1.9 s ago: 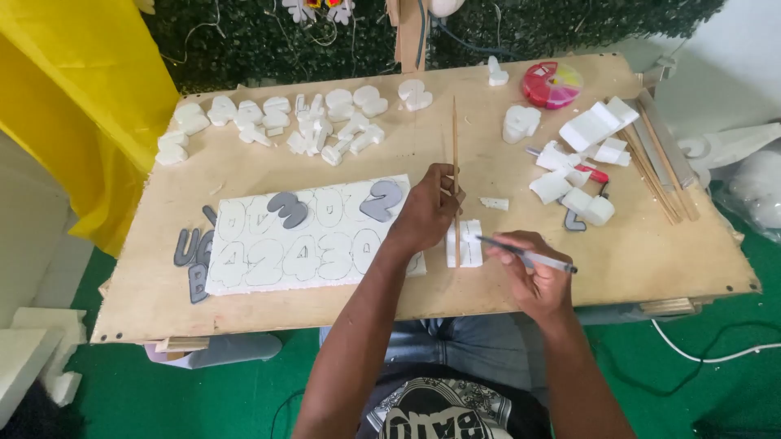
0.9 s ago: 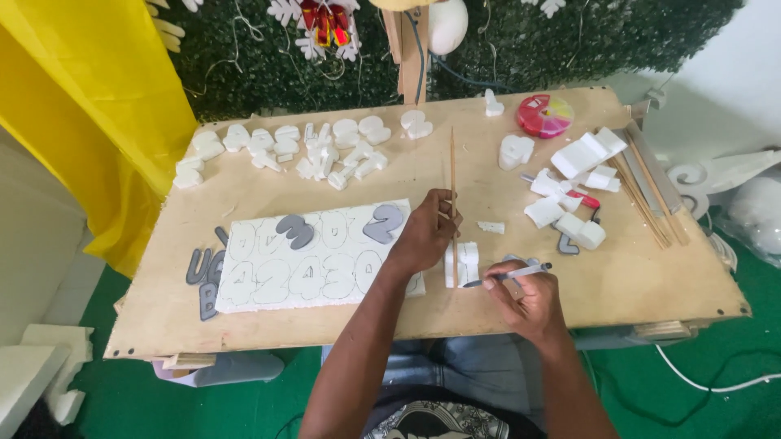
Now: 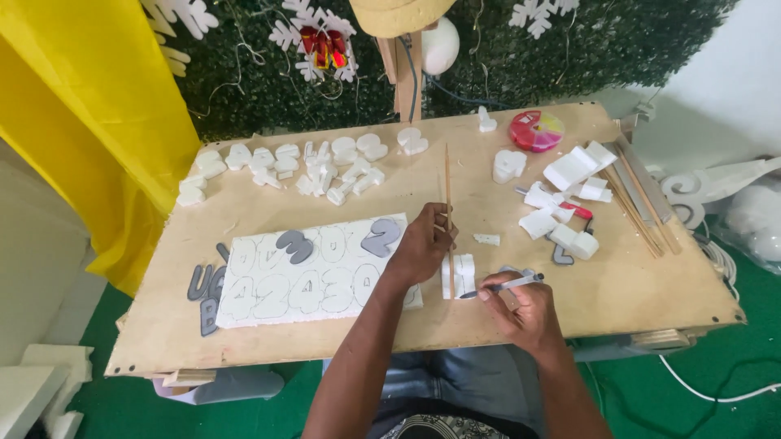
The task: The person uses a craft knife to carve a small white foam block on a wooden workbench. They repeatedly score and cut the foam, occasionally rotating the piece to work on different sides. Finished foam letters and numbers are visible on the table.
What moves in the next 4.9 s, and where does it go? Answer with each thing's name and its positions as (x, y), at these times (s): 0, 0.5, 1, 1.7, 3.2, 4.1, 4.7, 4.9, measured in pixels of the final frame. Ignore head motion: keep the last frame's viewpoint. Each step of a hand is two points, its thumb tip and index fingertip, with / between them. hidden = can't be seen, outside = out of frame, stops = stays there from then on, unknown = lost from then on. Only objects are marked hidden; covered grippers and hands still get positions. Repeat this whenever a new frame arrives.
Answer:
gray and black pen: (503, 287) (502, 285) (502, 284) (502, 285) (485, 268) stops
right hand: (484, 291)/(482, 289) (484, 286)/(482, 286) (484, 287)/(483, 288) (483, 288)/(481, 288) (464, 298)/(473, 249) stops

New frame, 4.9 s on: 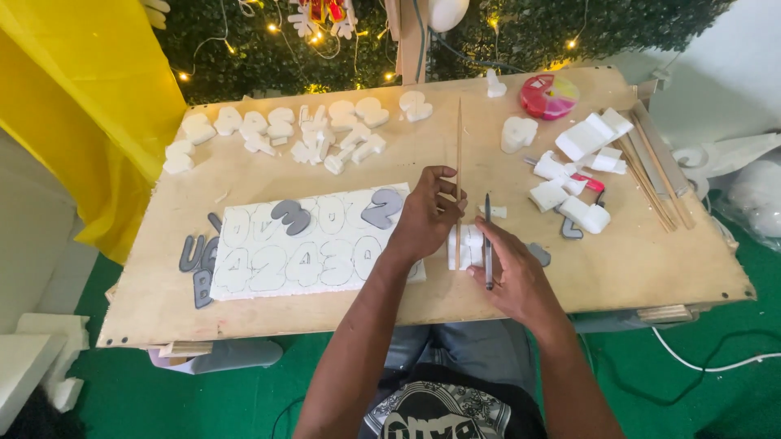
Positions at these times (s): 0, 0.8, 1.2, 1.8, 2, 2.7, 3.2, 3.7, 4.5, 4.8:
gray and black pen: (488, 241) (491, 240) (490, 240) (490, 240) (490, 239) (488, 240) (489, 241) (489, 241) (506, 244) (511, 242)
right hand: (469, 270)/(477, 221) (472, 266)/(480, 218) (472, 268)/(480, 221) (473, 267)/(481, 220) (472, 268)/(480, 220) (473, 268)/(479, 223) (472, 268)/(480, 224) (472, 269)/(479, 225) (493, 248)/(488, 219) (492, 247)/(487, 246)

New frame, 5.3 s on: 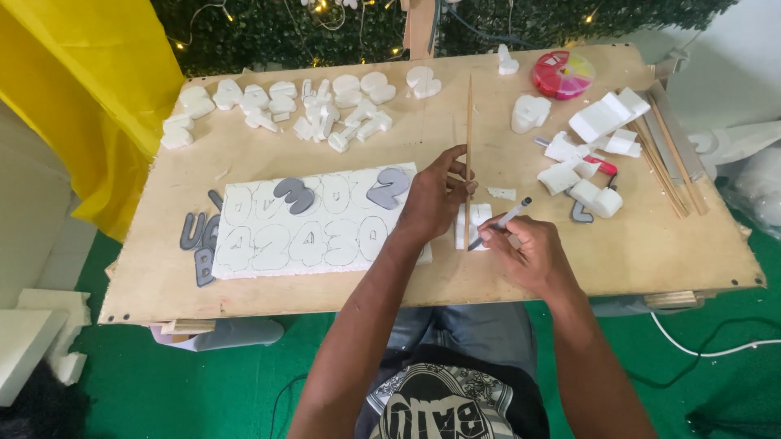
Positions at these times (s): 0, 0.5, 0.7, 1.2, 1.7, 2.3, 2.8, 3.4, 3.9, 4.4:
gray and black pen: (500, 223) (508, 222) (503, 233) (494, 263) (522, 226) (519, 226) (507, 219) (501, 220) stops
left hand: (470, 186)/(465, 150) (470, 186)/(465, 150) (470, 186)/(465, 150) (468, 186)/(464, 149) (464, 181)/(461, 147) (458, 176)/(455, 143) (462, 178)/(460, 146) stops
right hand: (483, 234)/(482, 236) (492, 224)/(488, 222) (486, 232)/(483, 222) (480, 259)/(476, 248) (506, 229)/(503, 211) (506, 232)/(504, 208) (485, 243)/(500, 198) (482, 247)/(492, 202) stops

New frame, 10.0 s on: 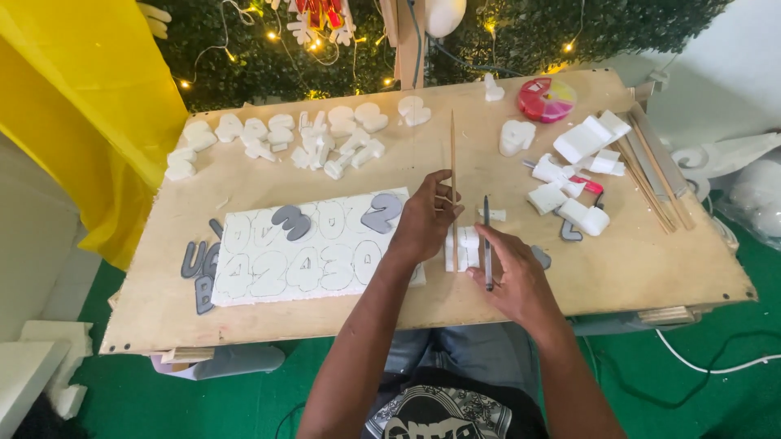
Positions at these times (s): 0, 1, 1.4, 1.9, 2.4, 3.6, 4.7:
gray and black pen: (487, 243) (503, 255) (500, 262) (491, 253) (485, 256) (488, 234) (504, 300)
right hand: (470, 272)/(477, 226) (494, 258)/(488, 236) (489, 264)/(483, 244) (482, 255)/(475, 237) (472, 258)/(468, 242) (479, 232)/(474, 234) (493, 303)/(489, 290)

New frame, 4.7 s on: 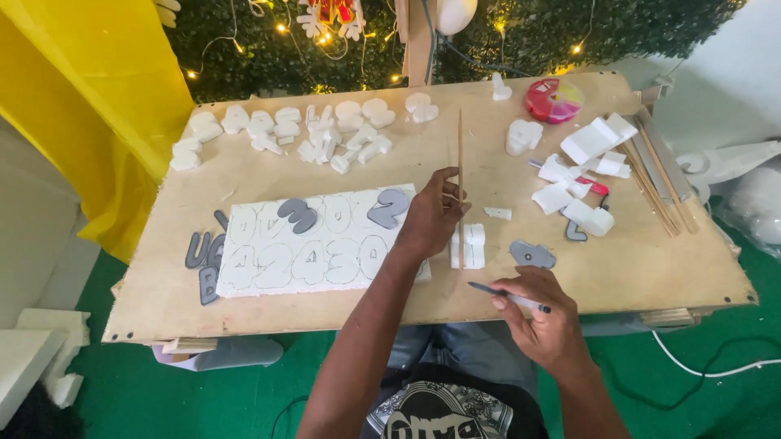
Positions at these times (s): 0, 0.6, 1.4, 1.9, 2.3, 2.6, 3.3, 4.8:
small white foam block: (469, 246) (469, 246) (469, 246) (472, 247) (479, 224) (466, 189) (459, 182) (466, 181)
wooden skewer: (460, 189) (463, 184) (509, 171) (517, 173) (524, 169) (518, 174) (498, 183) (495, 202)
gray and black pen: (510, 296) (529, 256) (530, 254) (534, 252) (537, 251) (534, 252) (519, 251) (527, 249)
left hand: (467, 204)/(459, 173) (467, 199)/(459, 167) (468, 197)/(467, 185) (482, 233)/(483, 204) (479, 214)/(472, 178) (459, 179)/(447, 182) (449, 178)/(431, 198) (458, 195)/(444, 186)
right hand: (498, 299)/(495, 286) (516, 257)/(510, 242) (508, 258)/(513, 243) (511, 256)/(517, 242) (514, 254)/(522, 240) (511, 256)/(517, 242) (505, 257)/(507, 242) (503, 257)/(513, 238)

